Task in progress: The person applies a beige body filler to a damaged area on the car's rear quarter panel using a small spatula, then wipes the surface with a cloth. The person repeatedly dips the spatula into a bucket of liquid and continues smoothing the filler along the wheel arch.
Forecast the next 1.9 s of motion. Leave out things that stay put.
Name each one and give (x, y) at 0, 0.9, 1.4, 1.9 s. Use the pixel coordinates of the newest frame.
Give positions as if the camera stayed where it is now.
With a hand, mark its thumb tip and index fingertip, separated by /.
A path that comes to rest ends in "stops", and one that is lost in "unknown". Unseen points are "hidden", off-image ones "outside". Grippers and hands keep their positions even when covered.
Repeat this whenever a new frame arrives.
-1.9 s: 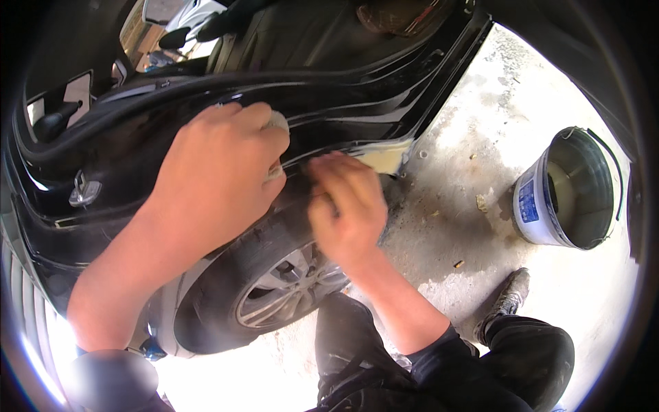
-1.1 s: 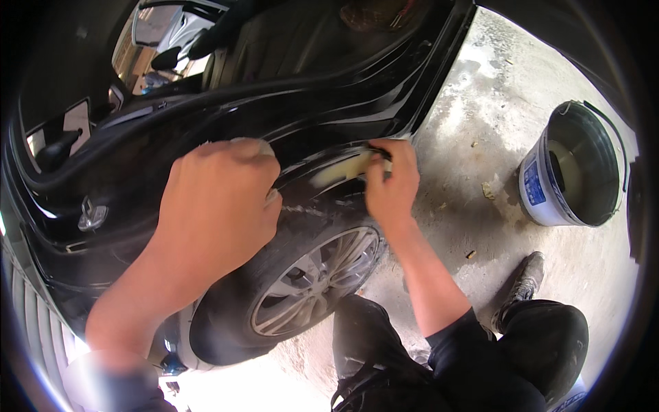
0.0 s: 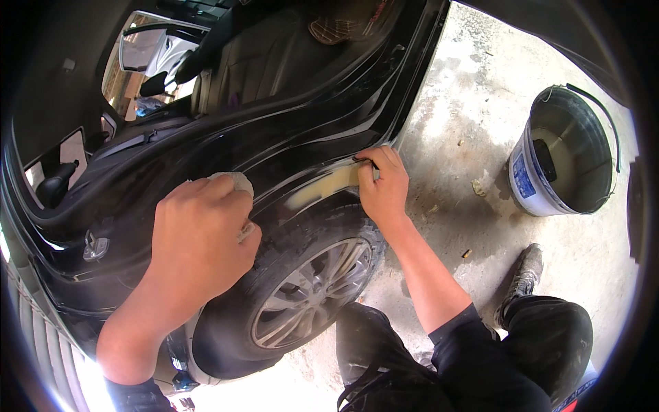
small black and yellow sanding spatula: (369, 166) (359, 162) (353, 159) hidden
right hand: (366, 168)/(360, 162) (334, 169)/(324, 164) (345, 164)/(335, 160) (333, 174)/(326, 169)

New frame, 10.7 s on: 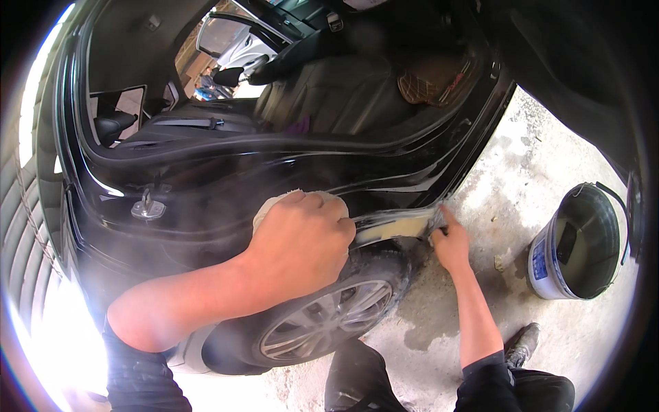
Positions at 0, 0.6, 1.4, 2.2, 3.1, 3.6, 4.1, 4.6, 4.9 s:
crumpled beige cloth: hidden (270, 210) hidden hidden (333, 206) (332, 206) (332, 204) (325, 201) (331, 205)
small black and yellow sanding spatula: (442, 230) (408, 254) (437, 234) (467, 223) (453, 224) (456, 213) (444, 212) stops
right hand: (439, 230)/(442, 206) (401, 252)/(405, 211) (431, 232)/(432, 211) (455, 220)/(470, 209) (459, 215)/(458, 205) (457, 211)/(463, 199) (447, 226)/(446, 204) (446, 224)/(440, 206) (443, 221)/(438, 206)

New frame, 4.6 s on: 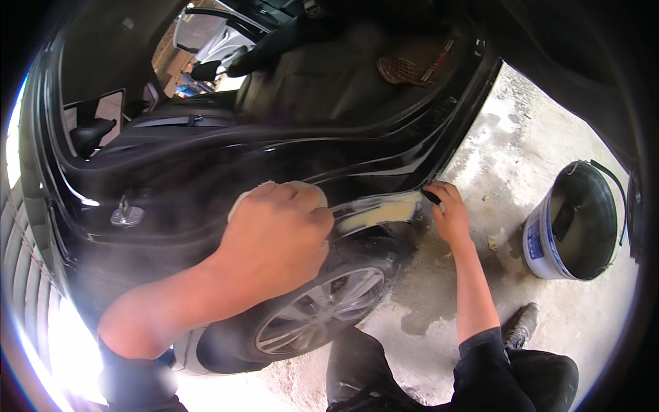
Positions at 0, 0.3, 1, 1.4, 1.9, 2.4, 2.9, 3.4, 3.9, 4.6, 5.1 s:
crumpled beige cloth: (304, 192) (310, 195) (247, 206) (247, 207) (312, 195) (309, 195) (308, 196) (309, 196) (309, 197) (308, 204) (310, 206)
small black and yellow sanding spatula: (431, 197) (429, 196) (431, 195) (427, 196) (429, 200) (427, 203) (425, 202) (424, 206) (443, 179) (440, 182) (438, 183)
left hand: (303, 222)/(295, 212) (314, 228)/(305, 218) (290, 209)/(278, 201) (288, 206)/(276, 199) (302, 215)/(290, 207) (304, 213)/(292, 206) (304, 213)/(291, 204) (300, 210)/(287, 202) (297, 207)/(283, 201) (297, 202)/(283, 197) (286, 197)/(272, 194)

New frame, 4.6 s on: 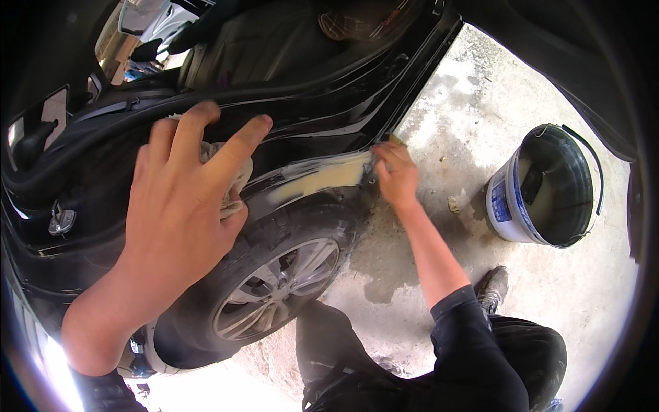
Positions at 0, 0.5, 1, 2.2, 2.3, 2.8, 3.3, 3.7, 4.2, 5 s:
crumpled beige cloth: (232, 177) (238, 179) (207, 161) (215, 181) (214, 182) (214, 182) (213, 185) (207, 181) stops
left hand: (219, 176)/(202, 172) (211, 172)/(195, 170) (193, 164)/(178, 164) (200, 176)/(188, 164) (199, 175)/(187, 163) (200, 178)/(190, 163) (203, 180)/(190, 167) stops

